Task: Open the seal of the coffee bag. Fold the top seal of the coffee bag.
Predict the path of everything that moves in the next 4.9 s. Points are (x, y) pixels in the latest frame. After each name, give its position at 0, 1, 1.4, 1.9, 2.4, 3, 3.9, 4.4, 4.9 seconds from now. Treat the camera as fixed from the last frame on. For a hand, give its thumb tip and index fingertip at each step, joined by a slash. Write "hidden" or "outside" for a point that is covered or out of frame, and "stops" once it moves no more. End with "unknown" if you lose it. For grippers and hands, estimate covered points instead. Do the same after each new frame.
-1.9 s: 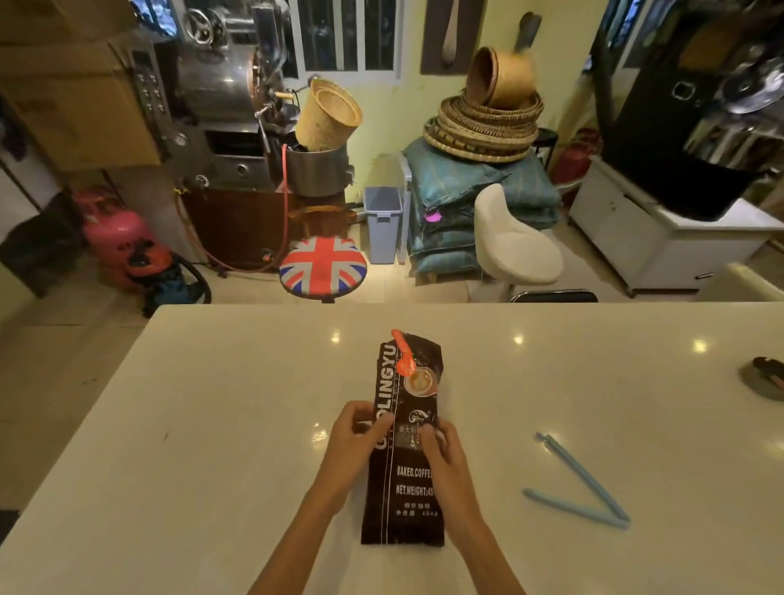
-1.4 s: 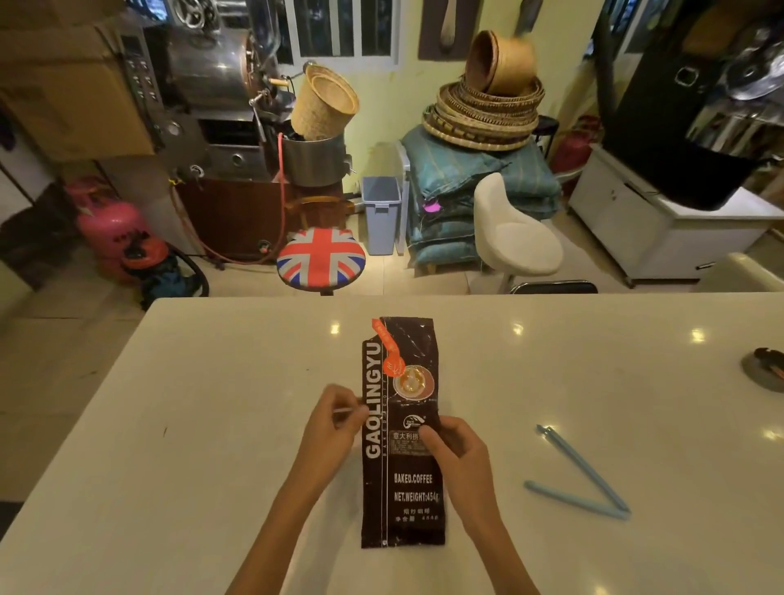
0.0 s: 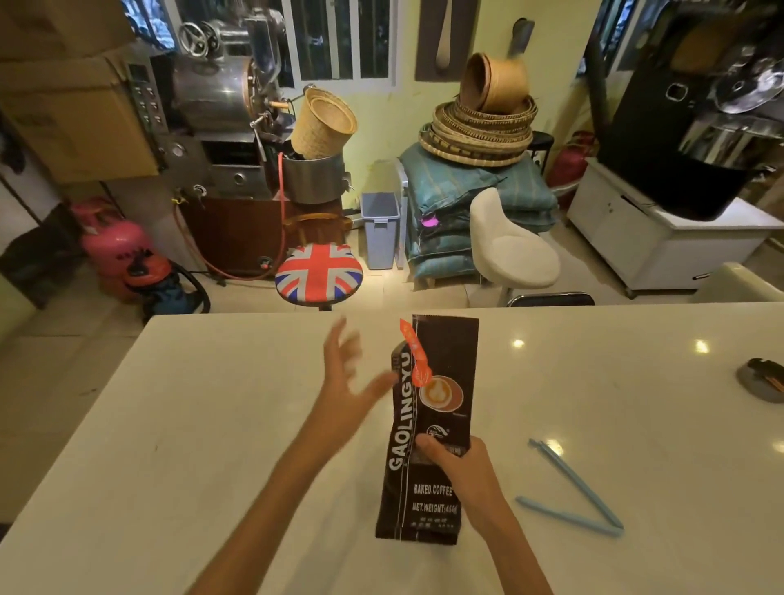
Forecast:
dark brown coffee bag: (429, 429) (391, 445) (377, 441) (399, 420) (368, 407) (401, 438) (408, 447) (389, 459) (381, 468)
left hand: (403, 373)/(361, 323) (382, 439)/(382, 432) (367, 446)/(365, 451) (375, 453)/(383, 451) (357, 452)/(364, 446) (373, 428)/(388, 435) (402, 421)/(406, 378) (379, 406)/(382, 400) (369, 401)/(376, 406)
right hand: (417, 440)/(419, 433) (362, 412)/(373, 388) (336, 435)/(360, 417) (358, 439)/(375, 420) (391, 288)/(395, 300) (424, 409)/(412, 431) (434, 408)/(435, 389) (418, 402)/(415, 401) (386, 402)/(399, 406)

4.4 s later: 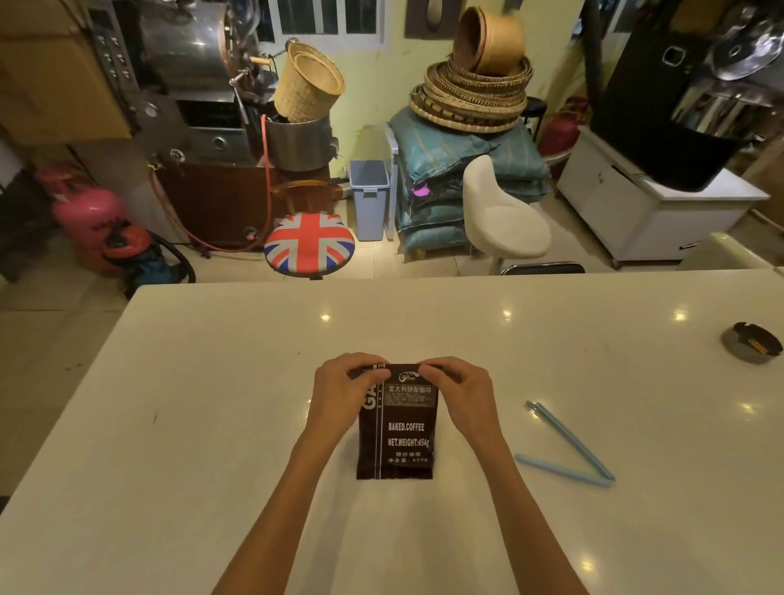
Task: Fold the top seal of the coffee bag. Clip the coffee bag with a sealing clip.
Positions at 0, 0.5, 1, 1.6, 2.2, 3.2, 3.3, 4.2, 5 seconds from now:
dark brown coffee bag: (398, 421) (393, 427) (406, 431) (401, 438) (410, 444) (414, 447) (412, 446) (413, 442) (419, 435)
light blue sealing clip: (570, 454) (570, 454) (570, 454) (570, 454) (414, 403) (400, 389) (399, 389) (411, 387) (417, 382)
left hand: (384, 372)/(386, 366) (375, 366)/(382, 371) (375, 372)/(382, 374) (376, 401)/(378, 400) (387, 406)/(387, 400) (384, 390)/(392, 382) (386, 387)/(394, 388) (381, 379)/(387, 378) (393, 378)/(374, 351)
right hand: (422, 367)/(419, 366) (391, 367)/(403, 371) (431, 366)/(424, 381) (549, 486)/(552, 462) (430, 401)/(417, 397) (409, 389)/(404, 382) (408, 390)/(406, 383) (419, 392)/(427, 388) (422, 384)/(434, 381)

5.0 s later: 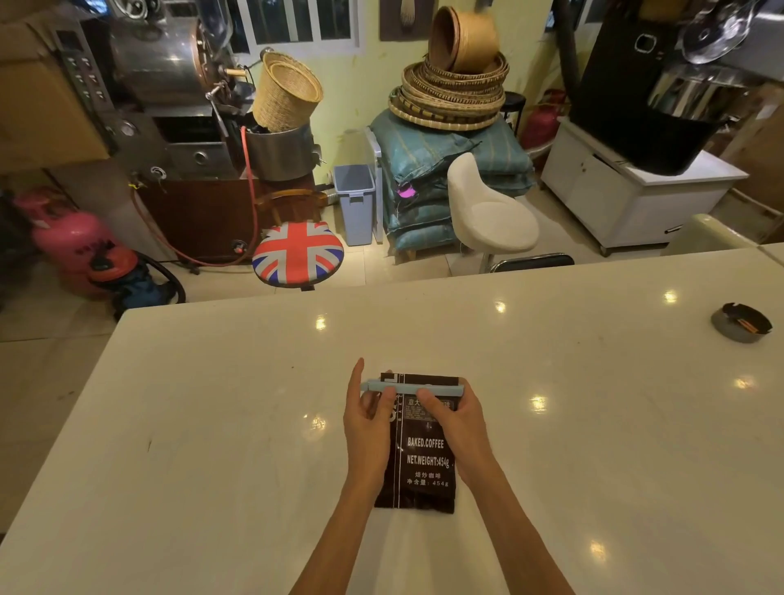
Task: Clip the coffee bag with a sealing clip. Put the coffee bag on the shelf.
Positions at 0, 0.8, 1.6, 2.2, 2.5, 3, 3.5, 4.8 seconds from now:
dark brown coffee bag: (418, 443) (421, 425) (376, 445) hidden hidden hidden hidden hidden
light blue sealing clip: (413, 389) (404, 373) (344, 397) hidden hidden hidden hidden hidden
left hand: (388, 387)/(367, 361) (389, 384)/(388, 374) (348, 452)/(339, 440) unknown
right hand: (418, 391)/(429, 386) (443, 391)/(433, 398) (400, 412)/(389, 427) unknown

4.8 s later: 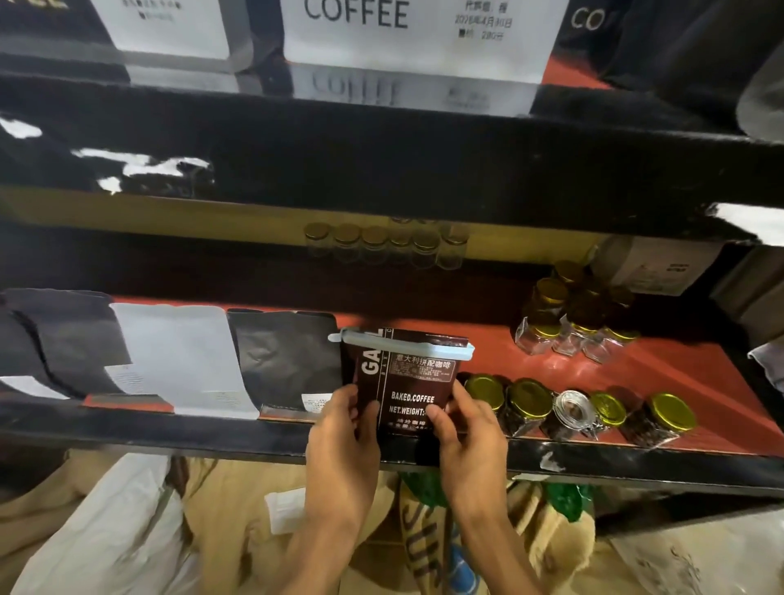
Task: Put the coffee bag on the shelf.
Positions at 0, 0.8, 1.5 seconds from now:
left hand: (372, 402)/(363, 387) (370, 421)/(380, 374) (361, 442)/(370, 405)
right hand: (432, 402)/(450, 369) (429, 400)/(449, 364) (412, 415)/(445, 363)

